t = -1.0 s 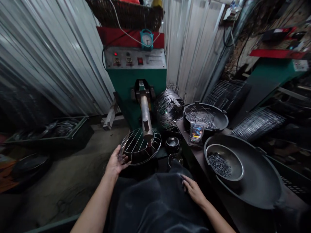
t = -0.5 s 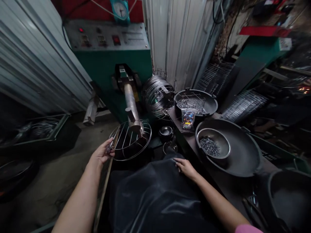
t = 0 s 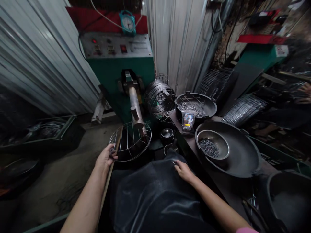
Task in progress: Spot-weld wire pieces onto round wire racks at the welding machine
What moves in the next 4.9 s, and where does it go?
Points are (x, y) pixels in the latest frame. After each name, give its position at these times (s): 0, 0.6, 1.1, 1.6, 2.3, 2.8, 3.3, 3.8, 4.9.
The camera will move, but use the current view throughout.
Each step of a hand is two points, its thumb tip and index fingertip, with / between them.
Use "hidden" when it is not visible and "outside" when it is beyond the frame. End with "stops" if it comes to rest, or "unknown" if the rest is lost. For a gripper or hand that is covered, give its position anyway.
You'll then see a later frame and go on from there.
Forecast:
round wire rack: (130, 142) (131, 139) (132, 139) (134, 140) (131, 136) (132, 135) (131, 134) (132, 136) hidden
left hand: (117, 143)/(112, 148) (117, 143)/(112, 148) (118, 142)/(114, 146) (121, 142)/(116, 147) (118, 139)/(113, 144) (119, 137)/(114, 143) stops
right hand: (175, 165)/(173, 163) (151, 143)/(151, 143) (165, 146)/(166, 140) unknown

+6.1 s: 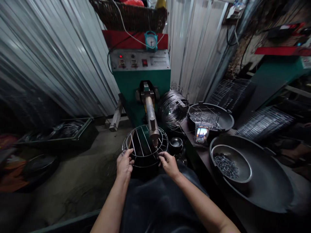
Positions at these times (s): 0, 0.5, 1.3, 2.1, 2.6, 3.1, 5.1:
right hand: (159, 157)/(157, 156) (159, 155)/(157, 154) (162, 156)/(161, 152) (161, 149)/(164, 146) (192, 188)/(194, 177) outside/(265, 232) (232, 177)/(230, 174)

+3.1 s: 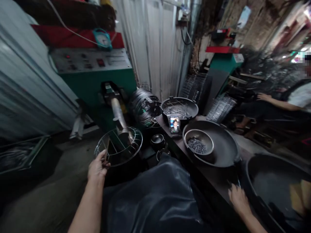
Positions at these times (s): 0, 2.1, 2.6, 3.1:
right hand: (227, 188)/(225, 181) (201, 151)/(200, 150) (196, 144)/(196, 143) (192, 145)/(194, 144)

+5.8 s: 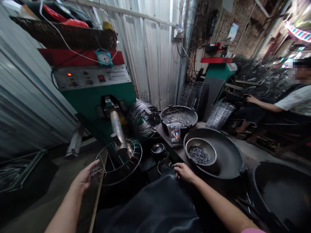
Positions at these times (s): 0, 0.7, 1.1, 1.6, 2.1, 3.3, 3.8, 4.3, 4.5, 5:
round wire rack: (119, 161) (115, 165) (114, 166) (118, 164) (119, 161) (115, 162) (118, 163) (120, 163) (121, 163) (122, 160)
left hand: (99, 162)/(99, 164) (98, 168)/(91, 173) (98, 173)/(89, 181) (101, 173)/(96, 180) (103, 168)/(96, 175) (101, 168)/(95, 177) unknown
right hand: (175, 170)/(171, 171) (173, 178)/(172, 177) (174, 179)/(173, 179) (143, 168)/(143, 168) (135, 167)/(135, 167) (132, 162)/(132, 163) (165, 182)/(163, 180) (162, 176)/(164, 175) (147, 164)/(148, 164) (134, 169)/(133, 169)

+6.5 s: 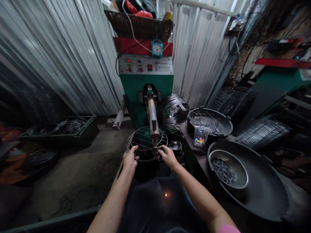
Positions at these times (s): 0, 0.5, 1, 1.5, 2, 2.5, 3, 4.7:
left hand: (138, 145)/(132, 149) (129, 143)/(129, 148) (131, 148)/(127, 149) (140, 150)/(133, 152) (140, 148)/(133, 149) (139, 149)/(132, 151) (138, 148)/(131, 151) (136, 143)/(132, 145)
right hand: (159, 151)/(157, 151) (174, 157)/(172, 155) (181, 173)/(180, 175) (158, 160)/(157, 160) (159, 155)/(159, 155) (158, 155)/(157, 155) (157, 154)/(157, 154) (184, 178)/(181, 175)

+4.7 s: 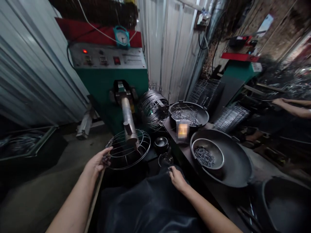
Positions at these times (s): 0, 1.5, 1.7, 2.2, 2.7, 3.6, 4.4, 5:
round wire rack: (127, 149) (125, 153) (125, 150) (125, 149) (124, 148) (128, 146) (123, 154) (123, 150)
handful of short wire pieces: (105, 160) hidden hidden hidden hidden hidden (100, 166) hidden
left hand: (113, 148)/(108, 152) (112, 152)/(105, 158) (112, 152)/(106, 157) (111, 151)/(106, 156) (109, 151)/(104, 157) (104, 144)/(106, 149) (106, 156)/(100, 160) (108, 153)/(100, 159)
right hand: (170, 172)/(167, 170) (139, 161)/(139, 161) (139, 161)/(139, 161) (138, 158)/(138, 158) (138, 156)/(138, 157) (153, 154)/(152, 154) (166, 171)/(164, 168) (137, 160)/(135, 161)

